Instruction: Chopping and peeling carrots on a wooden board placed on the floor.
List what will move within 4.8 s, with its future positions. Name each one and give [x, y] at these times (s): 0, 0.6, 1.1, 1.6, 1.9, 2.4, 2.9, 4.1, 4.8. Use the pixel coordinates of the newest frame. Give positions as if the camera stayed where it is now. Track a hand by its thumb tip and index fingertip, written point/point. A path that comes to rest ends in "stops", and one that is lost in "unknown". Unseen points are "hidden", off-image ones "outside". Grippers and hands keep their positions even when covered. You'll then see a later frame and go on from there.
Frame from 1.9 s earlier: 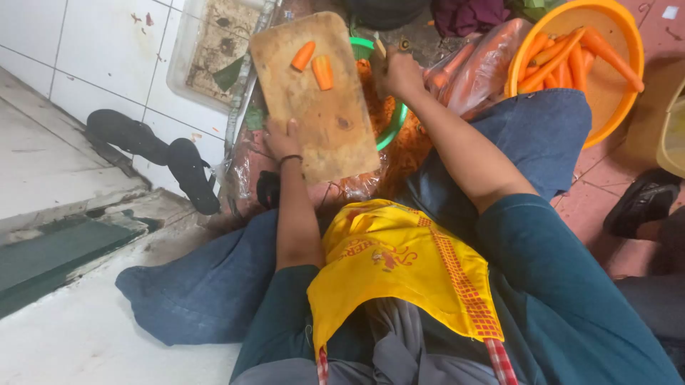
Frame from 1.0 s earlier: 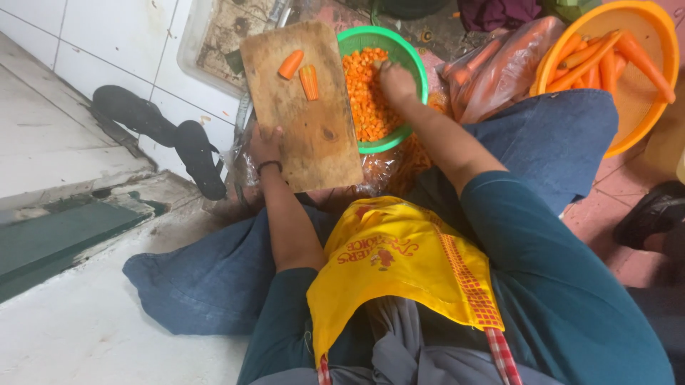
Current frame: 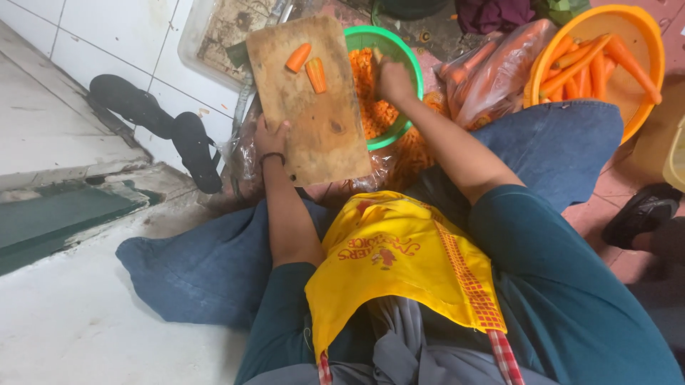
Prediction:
wooden cutting board: [309, 102] [338, 114] [323, 103] stops
crinkle cutter with wooden handle: [377, 64] [393, 83] [376, 104] [360, 98] [355, 97] [356, 98] [347, 101] [394, 85] [372, 98]
carrot piece sliced lengthwise: [316, 75] [316, 75] [328, 90] [342, 124] [335, 117] [332, 118] hidden [340, 123] [347, 120]
left hand: [287, 124]/[268, 112] [318, 130]/[297, 121] [339, 89]/[334, 76] [358, 114]/[347, 107] [355, 115]/[349, 105] [354, 112]/[348, 104] [353, 111]/[349, 106] [356, 117]/[370, 102] [364, 121]/[366, 106]
right hand: [380, 73]/[384, 67] [399, 90]/[402, 80] [375, 105]/[385, 96] [361, 101]/[372, 96] [362, 105]/[367, 96] [359, 109]/[365, 100] [356, 106]/[359, 98] [398, 91]/[405, 79] [378, 105]/[382, 93]

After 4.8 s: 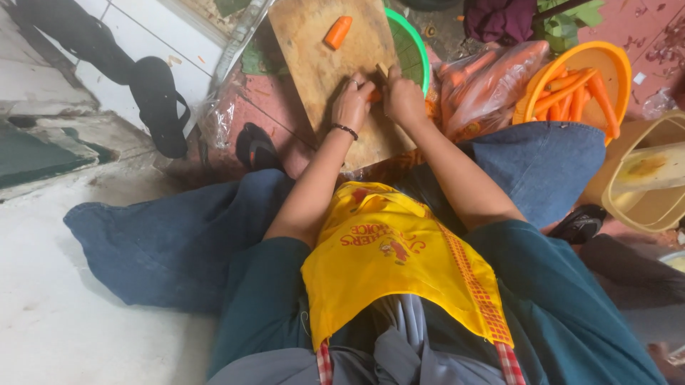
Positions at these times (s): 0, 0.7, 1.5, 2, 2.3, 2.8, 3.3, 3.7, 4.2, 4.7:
wooden cutting board: [340, 77] [340, 77] [340, 77] [340, 77] [340, 77] [340, 77] [340, 77] [341, 76] [332, 65] [332, 65]
crinkle cutter with wooden handle: [381, 78] [379, 76] [370, 72] [369, 70] [365, 71] [457, 44] [484, 60] [367, 113] [386, 94] [380, 80]
carrot piece sliced lengthwise: [374, 95] [365, 91] hidden hidden hidden [377, 86] [404, 66] hidden hidden hidden
tapered carrot piece: [337, 32] [337, 32] [337, 32] [337, 32] [337, 32] [337, 32] [337, 32] [337, 32] [343, 52] [371, 96]
left hand: [365, 101]/[372, 85] [363, 97]/[368, 83] [357, 87]/[361, 80] [359, 84]/[362, 76] [356, 83]/[358, 79] [372, 106]/[365, 64] [408, 60]/[406, 26] [292, 78]/[258, 67] [332, 58]/[334, 38] [364, 89]/[359, 81]
right hand: [386, 86]/[392, 74] [384, 82]/[390, 74] [373, 80]/[380, 75] [375, 78]/[381, 70] [368, 81]/[374, 75] [454, 50]/[469, 32] [482, 65]/[499, 54] [381, 117]/[377, 104] [402, 100]/[397, 86] [383, 90]/[388, 79]

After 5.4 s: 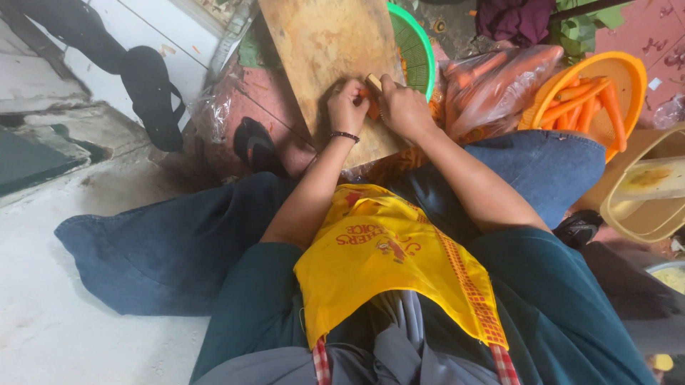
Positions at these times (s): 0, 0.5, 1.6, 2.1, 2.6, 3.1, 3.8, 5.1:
crinkle cutter with wooden handle: [372, 87] [376, 81] [370, 80] [360, 83] [356, 83] [355, 85] [383, 89] [346, 91]
tapered carrot piece: [369, 104] [366, 99] [361, 89] [359, 103] hidden hidden [362, 96] [370, 77]
left hand: [366, 97]/[362, 88] [366, 91]/[361, 83] [363, 86]/[359, 78] [350, 92]/[350, 87] [346, 93]/[348, 88] [347, 89]/[348, 86] [348, 102]/[359, 98] [340, 103]/[342, 99]
right hand: [383, 98]/[388, 88] [380, 93]/[389, 78] [369, 95]/[381, 82] [368, 94]/[371, 81] [357, 94]/[366, 79] [363, 96]/[368, 76] [388, 96]/[396, 89] [356, 98]/[359, 90]

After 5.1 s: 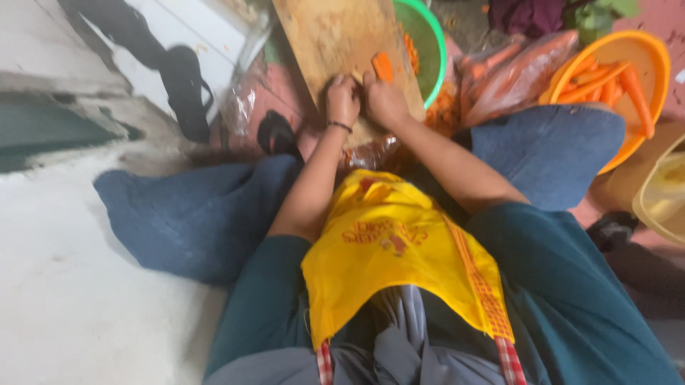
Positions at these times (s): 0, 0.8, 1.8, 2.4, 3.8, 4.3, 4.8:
crinkle cutter with wooden handle: [360, 82] [424, 51] [417, 50] [385, 65] [377, 70] [425, 74] [418, 67]
tapered carrot piece: [382, 67] [389, 63] [375, 83] [381, 86] hidden [388, 95] [386, 85]
left hand: [354, 95]/[356, 91] [398, 70]/[384, 51] [374, 80]/[368, 65] [374, 82]/[373, 74] [371, 82]/[369, 76] [379, 90]/[401, 79] [383, 101]/[380, 75]
right hand: [369, 89]/[372, 80] [418, 62]/[437, 53] [416, 66]/[425, 58] [394, 78]/[398, 65] [381, 83]/[389, 74] [429, 82]/[439, 74] [422, 75]/[432, 67]

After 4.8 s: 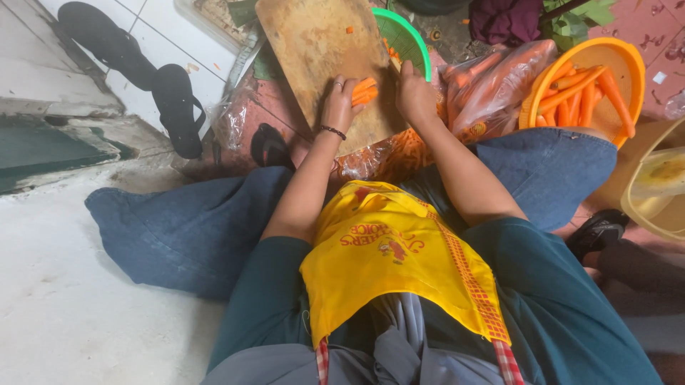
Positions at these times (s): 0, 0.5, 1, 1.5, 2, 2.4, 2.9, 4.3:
crinkle cutter with wooden handle: [394, 73] [380, 77] [381, 76] [379, 76] [380, 72] [367, 79] [363, 73] hidden
tapered carrot piece: [364, 92] [364, 94] [363, 94] [366, 96] [363, 93] [360, 95] [358, 92] [374, 76]
left hand: [363, 108]/[358, 83] [361, 106]/[357, 90] [359, 107]/[357, 93] [360, 107]/[358, 95] [358, 105]/[354, 95] [357, 104]/[354, 97] [353, 103]/[353, 93] [350, 95]/[349, 88]
right hand: [398, 80]/[407, 73] [386, 85]/[392, 75] [387, 87]/[392, 79] [386, 83]/[391, 76] [382, 83]/[390, 73] [374, 88]/[379, 81] [373, 87]/[378, 77] [360, 94]/[365, 80]

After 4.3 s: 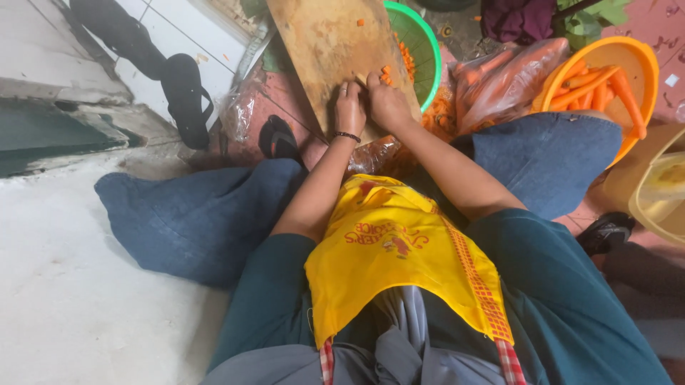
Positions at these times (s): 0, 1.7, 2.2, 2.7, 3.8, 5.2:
crinkle cutter with wooden handle: hidden [638, 133] [615, 108] [621, 127] [409, 55] [450, 52]
whole peeled carrot: [629, 104] [618, 104] [646, 111] [639, 101] [351, 85] [361, 73]
left hand: [359, 95]/[358, 88] [456, 93]/[453, 68] [456, 95]/[457, 76] [450, 84]/[453, 78] [382, 83]/[381, 60] [357, 86]/[355, 63]
right hand: [370, 94]/[374, 80] [651, 127]/[650, 128] [627, 102]/[620, 103] [629, 118]/[629, 130] [411, 67]/[419, 56] [447, 73]/[452, 57]

